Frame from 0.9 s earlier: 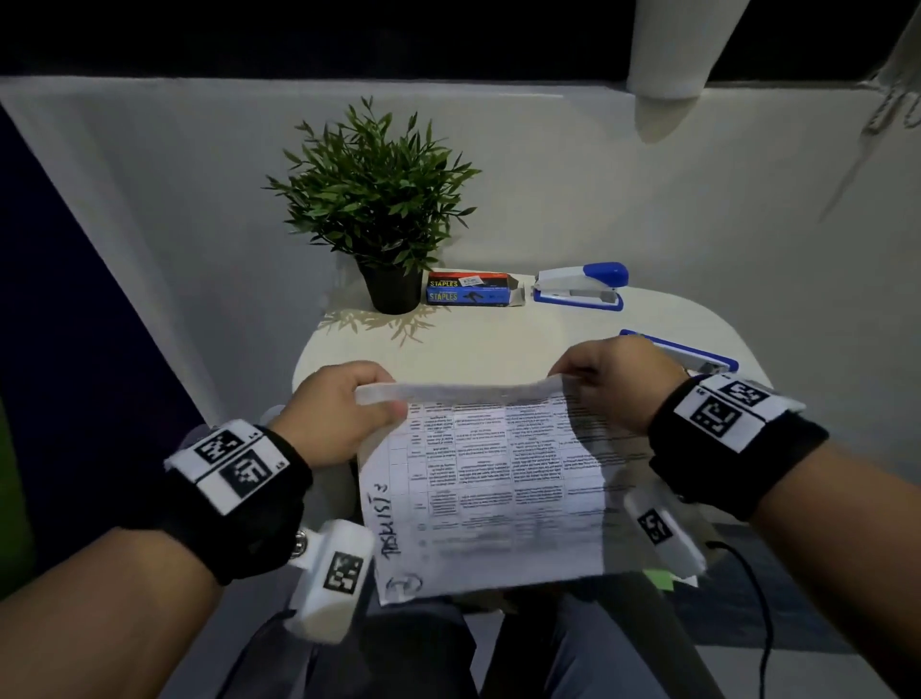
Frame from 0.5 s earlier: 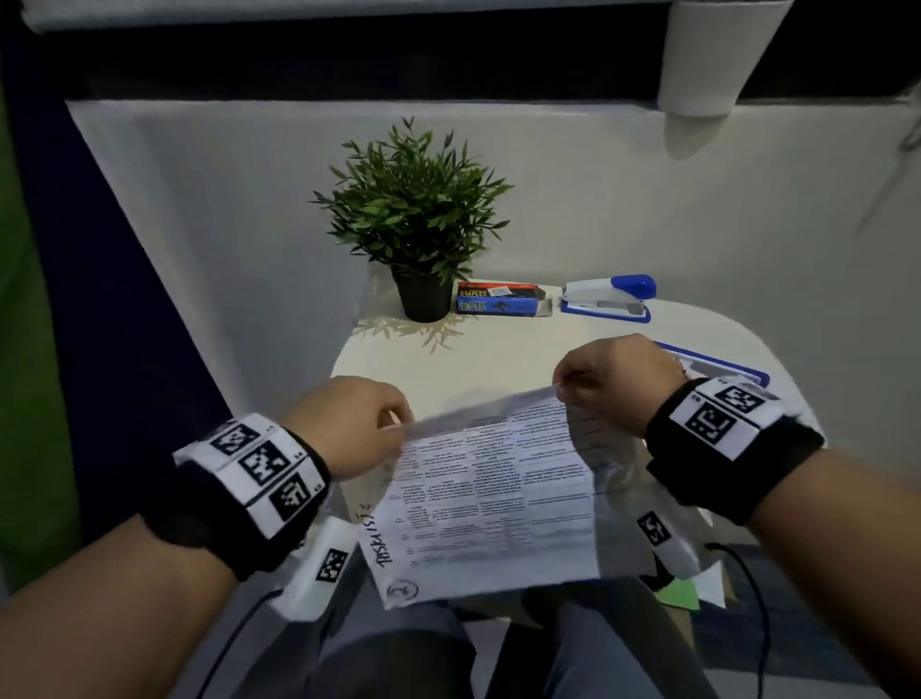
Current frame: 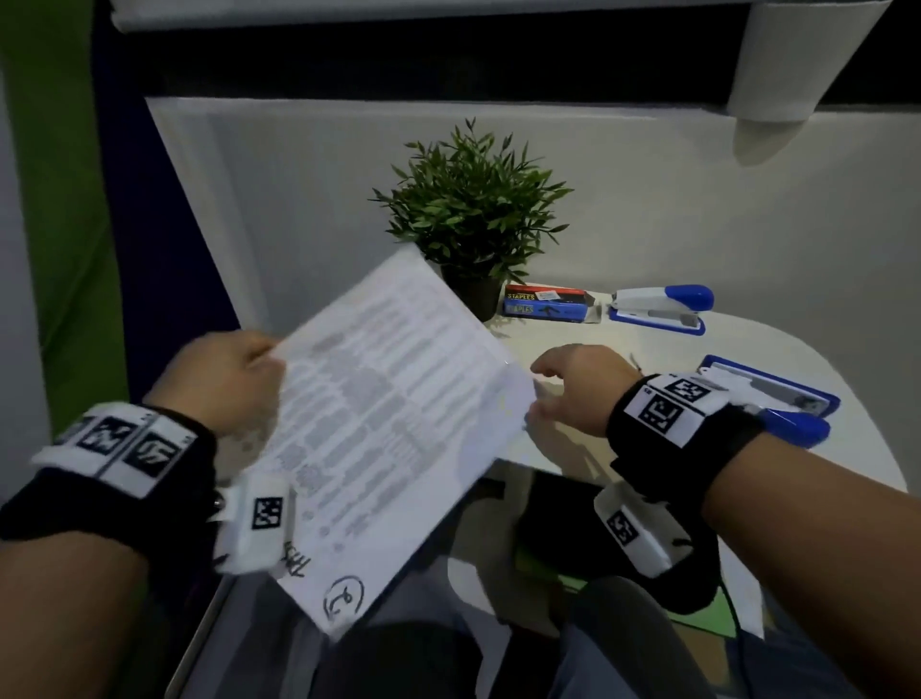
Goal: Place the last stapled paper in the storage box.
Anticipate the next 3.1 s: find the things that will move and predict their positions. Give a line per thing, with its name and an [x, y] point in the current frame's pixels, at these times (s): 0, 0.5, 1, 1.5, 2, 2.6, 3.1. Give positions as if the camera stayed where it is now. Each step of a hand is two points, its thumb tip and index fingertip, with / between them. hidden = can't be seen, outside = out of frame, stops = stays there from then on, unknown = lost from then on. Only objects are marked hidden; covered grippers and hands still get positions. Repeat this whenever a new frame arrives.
stapled printed paper: [381, 425] [172, 371] [316, 379] [341, 435] [355, 423] [342, 403] [345, 433]
left hand: [291, 359]/[305, 363] [92, 399]/[94, 398] [263, 412]/[267, 403] [309, 450]/[307, 450] [327, 463]/[313, 468] [305, 394]/[307, 405] [318, 420]/[309, 415]
right hand: [529, 400]/[533, 360] [373, 419]/[378, 367] [376, 443]/[402, 396] [379, 450]/[398, 391] [368, 449]/[394, 387] [364, 457]/[392, 386] [364, 456]/[396, 386]

